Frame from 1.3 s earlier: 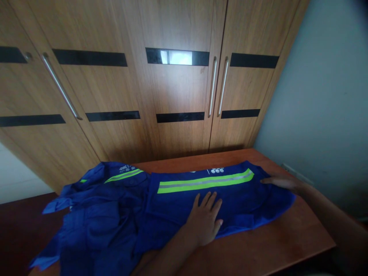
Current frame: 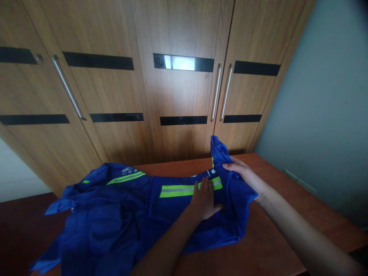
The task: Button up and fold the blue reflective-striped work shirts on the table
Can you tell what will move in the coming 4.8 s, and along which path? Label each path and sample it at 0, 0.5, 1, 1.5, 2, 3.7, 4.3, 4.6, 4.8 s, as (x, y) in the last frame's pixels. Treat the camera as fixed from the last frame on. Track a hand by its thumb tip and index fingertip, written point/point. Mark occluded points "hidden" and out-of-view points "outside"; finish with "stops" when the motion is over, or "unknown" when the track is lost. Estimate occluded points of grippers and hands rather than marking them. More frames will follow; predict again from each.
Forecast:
blue reflective-striped work shirt: (206, 209) (194, 208) (187, 212) (191, 209) (183, 213) hidden (188, 215) (200, 209) (208, 205)
right hand: (224, 166)/(217, 159) (196, 178)/(194, 166) (182, 182)/(181, 170) (157, 210)/(160, 196) (191, 203)/(190, 190) unknown

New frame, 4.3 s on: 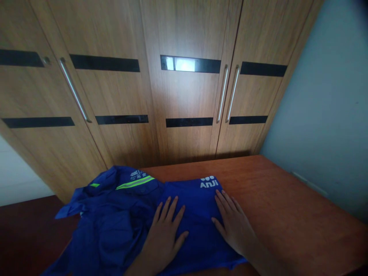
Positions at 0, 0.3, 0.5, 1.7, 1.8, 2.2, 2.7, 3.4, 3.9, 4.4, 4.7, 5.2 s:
blue reflective-striped work shirt: (200, 221) (211, 214) (219, 210) (245, 179) (246, 178) (250, 180) stops
blue reflective-striped work shirt: (114, 221) (114, 221) (114, 221) (114, 221) (114, 221) (114, 221) (140, 222) (186, 218) (191, 217) (187, 221) stops
right hand: (214, 219)/(214, 197) (229, 208)/(225, 189) (236, 203)/(233, 186) (265, 174)/(268, 172) (265, 174)/(268, 172) (251, 175)/(251, 168) (197, 201)/(195, 188) (196, 207)/(193, 198) (211, 188)/(208, 193) (212, 187)/(210, 191) (198, 206)/(195, 198) (200, 202)/(196, 197)

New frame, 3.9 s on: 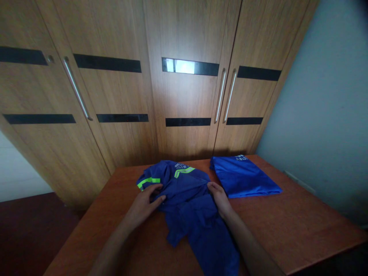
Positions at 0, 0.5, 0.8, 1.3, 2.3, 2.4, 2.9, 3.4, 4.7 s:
blue reflective-striped work shirt: (189, 207) (186, 209) (187, 209) (185, 209) (173, 211) (179, 211) (150, 206) (141, 212) (156, 211)
left hand: (165, 196)/(165, 186) (148, 181)/(149, 178) (180, 206)/(186, 195) (148, 183)/(148, 183) (159, 197)/(161, 193) (165, 199)/(168, 190) (127, 188)/(131, 178) (164, 191)/(161, 179) (155, 182)/(159, 180)
right hand: (207, 184)/(204, 189) (209, 182)/(207, 186) (195, 200)/(192, 192) (197, 196)/(193, 191) (199, 189)/(201, 178) (200, 189)/(199, 180) (207, 185)/(207, 185) (194, 213)/(191, 213) (205, 171)/(204, 169)

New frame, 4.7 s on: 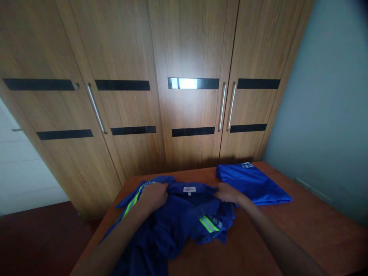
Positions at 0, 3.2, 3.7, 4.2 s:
blue reflective-striped work shirt: (167, 219) (190, 217) (184, 221) (182, 220)
right hand: (211, 179)/(211, 177) (262, 216)/(253, 216) (243, 225)/(239, 212) (209, 219)/(207, 206)

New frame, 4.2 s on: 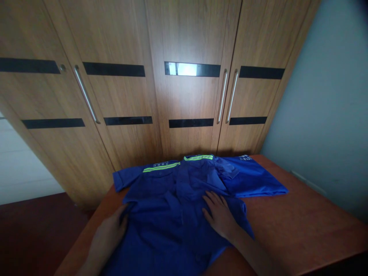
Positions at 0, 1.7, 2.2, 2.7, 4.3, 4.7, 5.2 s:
right hand: (206, 210)/(203, 197) (216, 210)/(212, 205) (219, 209)/(214, 207) (220, 209)/(215, 206) (219, 211)/(215, 206) (227, 208)/(223, 202) (221, 210)/(218, 206)

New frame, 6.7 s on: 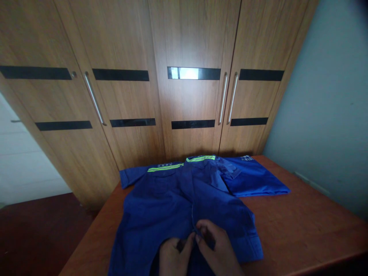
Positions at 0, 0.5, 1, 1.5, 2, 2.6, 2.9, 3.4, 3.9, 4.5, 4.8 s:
right hand: (199, 238)/(194, 232) (200, 229)/(193, 233) (203, 233)/(197, 235) (200, 229)/(197, 235) (197, 226)/(197, 234) (196, 235)/(194, 242) (196, 229)/(197, 237) (196, 219)/(200, 229) (200, 210)/(197, 212) (204, 209)/(198, 207) (201, 206)/(198, 202)

